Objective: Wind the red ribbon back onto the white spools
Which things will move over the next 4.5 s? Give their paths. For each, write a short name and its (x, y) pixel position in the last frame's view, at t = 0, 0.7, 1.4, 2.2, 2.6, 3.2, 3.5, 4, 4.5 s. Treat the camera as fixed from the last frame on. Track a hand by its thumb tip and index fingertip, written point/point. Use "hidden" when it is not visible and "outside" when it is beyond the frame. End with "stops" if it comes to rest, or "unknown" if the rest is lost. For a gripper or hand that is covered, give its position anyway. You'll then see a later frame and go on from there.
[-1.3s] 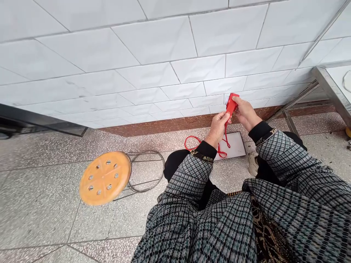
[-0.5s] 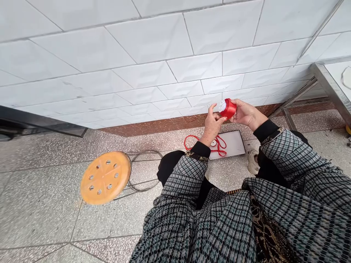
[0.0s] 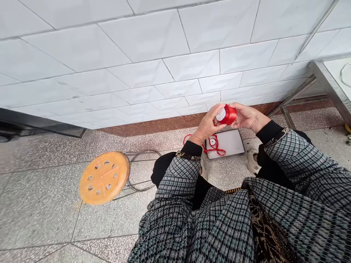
large spool of red ribbon: (227, 115) (230, 103) (229, 106) (234, 113) (237, 132) (238, 159) (226, 151) (233, 141) (236, 139)
loose length of red ribbon: (216, 147) (220, 143) (220, 145) (220, 152) (223, 165) (226, 181) (224, 170) (226, 165) (208, 154)
left hand: (227, 126)/(226, 107) (228, 113)/(223, 110) (229, 113)/(225, 116) (234, 128)/(232, 130) (237, 144)/(234, 140) (245, 174)/(236, 145) (233, 161)/(227, 147) (234, 152)/(229, 150) (238, 159)/(235, 156)
right hand: (223, 105)/(226, 108) (226, 99)/(228, 106) (227, 104)/(227, 108) (235, 107)/(236, 110) (239, 125)/(239, 130) (237, 151)/(238, 156) (227, 146)/(230, 150) (233, 136)/(236, 140) (237, 134)/(239, 137)

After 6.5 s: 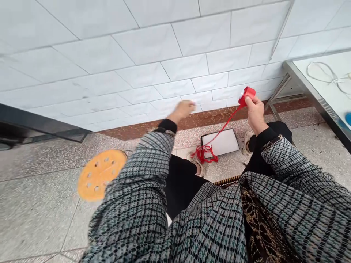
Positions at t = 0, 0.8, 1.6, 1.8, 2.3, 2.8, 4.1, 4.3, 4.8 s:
large spool of red ribbon: (248, 96) (218, 100) (219, 108) (219, 109) (213, 111) (218, 105) (220, 112) (220, 112) (215, 113)
right hand: (245, 96)/(244, 98) (216, 100)/(217, 103) (220, 103)/(222, 104) (219, 104)/(220, 106) (213, 105)/(215, 110) (215, 102)/(218, 108) (221, 106)/(222, 108) (220, 107)/(220, 108) (215, 105)/(216, 111)

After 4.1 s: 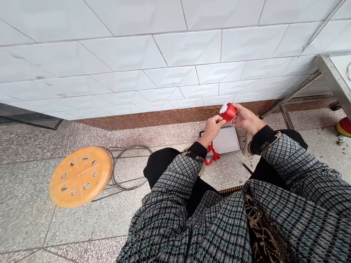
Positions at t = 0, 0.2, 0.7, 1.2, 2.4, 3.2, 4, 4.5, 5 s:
large spool of red ribbon: (228, 112) (228, 112) (224, 114) (230, 107) (233, 105) (229, 117) (232, 109) (228, 111) (234, 111)
left hand: (226, 121)/(222, 123) (226, 121)/(220, 119) (228, 122)/(222, 105) (227, 117)/(224, 116) (230, 121)/(228, 126) (230, 127)/(227, 107) (230, 121)/(227, 118) (229, 120)/(226, 123) (233, 136)/(235, 142)
right hand: (230, 105)/(232, 107) (230, 106)/(230, 108) (225, 104)/(225, 111) (227, 102)/(232, 109) (231, 100)/(235, 104) (229, 109)/(232, 112) (231, 103)/(233, 110) (226, 108)/(227, 113) (233, 105)/(234, 109)

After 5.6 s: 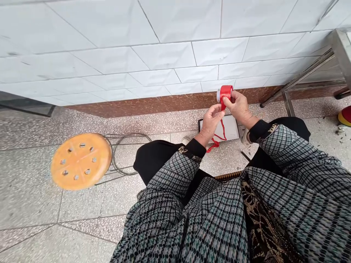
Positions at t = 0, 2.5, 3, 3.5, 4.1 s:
large spool of red ribbon: (225, 94) hidden hidden hidden (265, 80)
small white spool with red ribbon: hidden (207, 137) (208, 133) (214, 121) (212, 118)
loose length of red ribbon: (218, 137) hidden hidden (220, 125) (219, 120)
left hand: (226, 111)/(223, 107) (207, 134)/(202, 133) (210, 132)/(206, 127) (213, 117)/(216, 113) (211, 113)/(217, 109)

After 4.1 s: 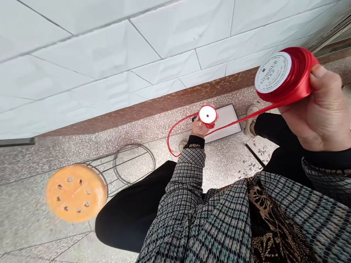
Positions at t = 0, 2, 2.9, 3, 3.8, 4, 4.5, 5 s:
large spool of red ribbon: (284, 75) (263, 30) (262, 29) (245, 35) (203, 73) (203, 75) (210, 80) (212, 81)
small white spool with red ribbon: (207, 115) (204, 135) stops
loose length of red ribbon: (215, 131) (181, 129) (212, 136) (219, 138) (219, 135) (220, 135) (218, 134) (216, 136)
right hand: (308, 68)/(299, 73) (260, 18)/(254, 44) (258, 22)/(250, 39) (238, 40)/(238, 53) (199, 72)/(206, 82) (200, 73)/(205, 82) (212, 69)/(214, 75) (214, 69)/(218, 75)

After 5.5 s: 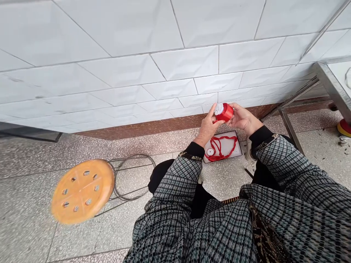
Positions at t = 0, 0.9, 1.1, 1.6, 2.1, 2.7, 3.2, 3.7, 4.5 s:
large spool of red ribbon: (224, 112) (222, 111) (227, 108) (229, 106) (228, 104) (232, 109) (229, 113) (227, 121) (229, 111)
left hand: (224, 121)/(217, 104) (227, 118)/(218, 108) (227, 116)/(221, 113) (227, 116)/(224, 115) (232, 118)/(228, 118) (230, 121)/(230, 122) (224, 122)/(221, 110) (227, 132)/(228, 113) (226, 121)/(223, 117)
right hand: (226, 107)/(226, 108) (222, 107)/(225, 113) (225, 103)/(230, 109) (226, 102)/(229, 108) (225, 106)/(226, 107) (233, 104)/(235, 106) (232, 108)/(231, 108) (228, 115)/(229, 116) (231, 107)/(235, 110)

